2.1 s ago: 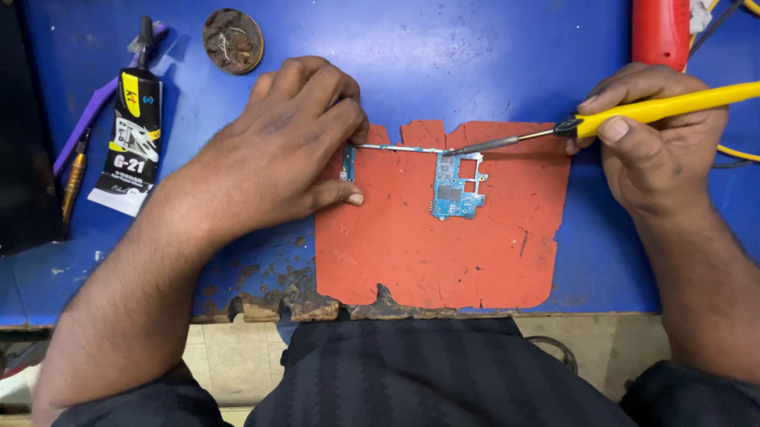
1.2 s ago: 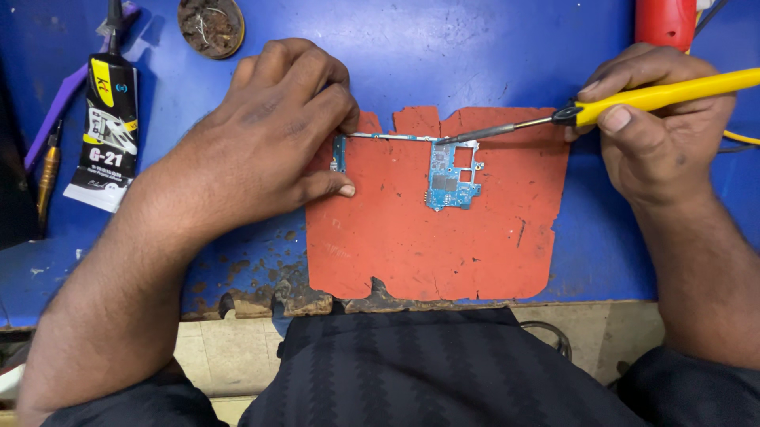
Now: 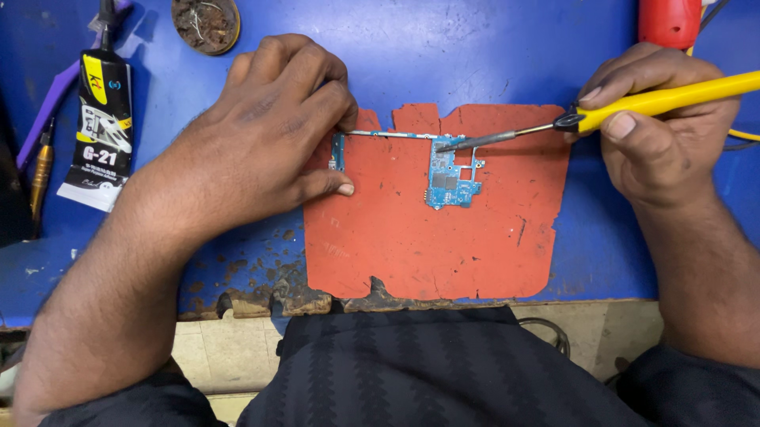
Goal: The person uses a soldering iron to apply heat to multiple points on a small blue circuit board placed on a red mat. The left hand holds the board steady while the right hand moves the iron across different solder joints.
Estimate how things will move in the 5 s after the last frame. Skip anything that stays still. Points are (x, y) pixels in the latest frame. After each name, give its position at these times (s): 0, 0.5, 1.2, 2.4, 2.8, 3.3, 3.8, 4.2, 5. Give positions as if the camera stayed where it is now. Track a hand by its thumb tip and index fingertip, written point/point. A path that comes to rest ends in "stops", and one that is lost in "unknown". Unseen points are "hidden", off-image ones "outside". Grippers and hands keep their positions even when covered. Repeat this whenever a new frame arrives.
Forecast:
yellow soldering iron: (617, 109) (623, 106) (633, 102) (630, 108) (627, 106) (625, 108) (626, 113) (628, 114) (639, 106)
right hand: (613, 115)/(600, 102) (615, 116)/(604, 98) (610, 114)/(599, 94) (627, 116)/(609, 106) (623, 117)/(607, 104) (625, 119)/(608, 106) (620, 126)/(603, 112) (615, 127)/(597, 117) (597, 127)/(585, 114)

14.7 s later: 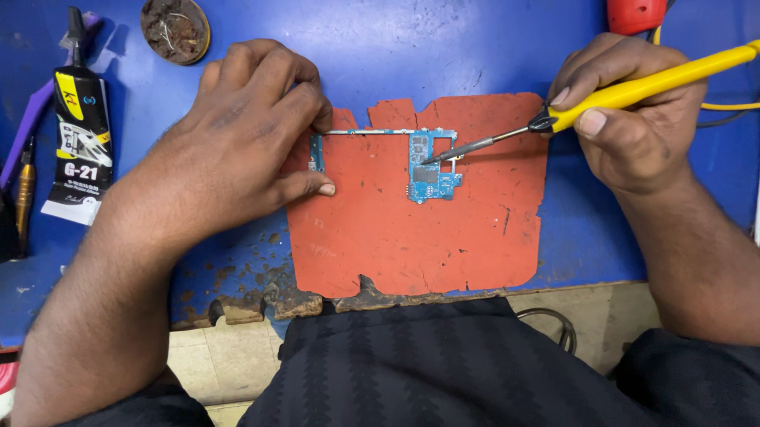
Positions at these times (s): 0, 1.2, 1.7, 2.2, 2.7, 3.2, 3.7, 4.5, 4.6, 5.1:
right hand: (586, 116)/(574, 100) (576, 123)/(562, 110) (576, 121)/(561, 109) (579, 120)/(563, 109) (583, 118)/(570, 98) (583, 121)/(570, 101) (582, 123)/(568, 111) (593, 123)/(580, 104) stops

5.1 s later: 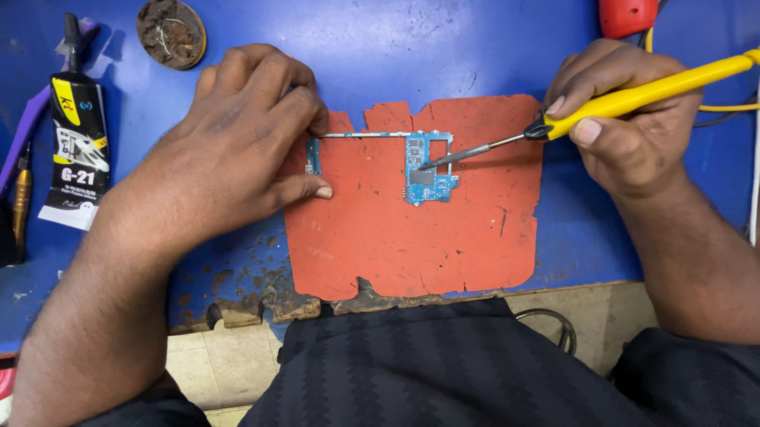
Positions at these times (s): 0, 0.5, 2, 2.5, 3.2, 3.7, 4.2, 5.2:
yellow soldering iron: (598, 107) (595, 108) (600, 107) (593, 116) (588, 125) stops
left hand: (325, 199)/(315, 122) (324, 198)/(314, 121) (323, 199)/(316, 123) (317, 192)/(300, 122) (318, 196)/(292, 129) (318, 201)/(292, 127) (320, 205)/(295, 128) (322, 206)/(298, 134)
right hand: (578, 126)/(568, 106) (576, 129)/(565, 113) (591, 126)/(575, 112) (574, 133)/(564, 116) (568, 146)/(559, 127) (571, 146)/(560, 132) (573, 142)/(560, 127) (574, 143)/(562, 125)

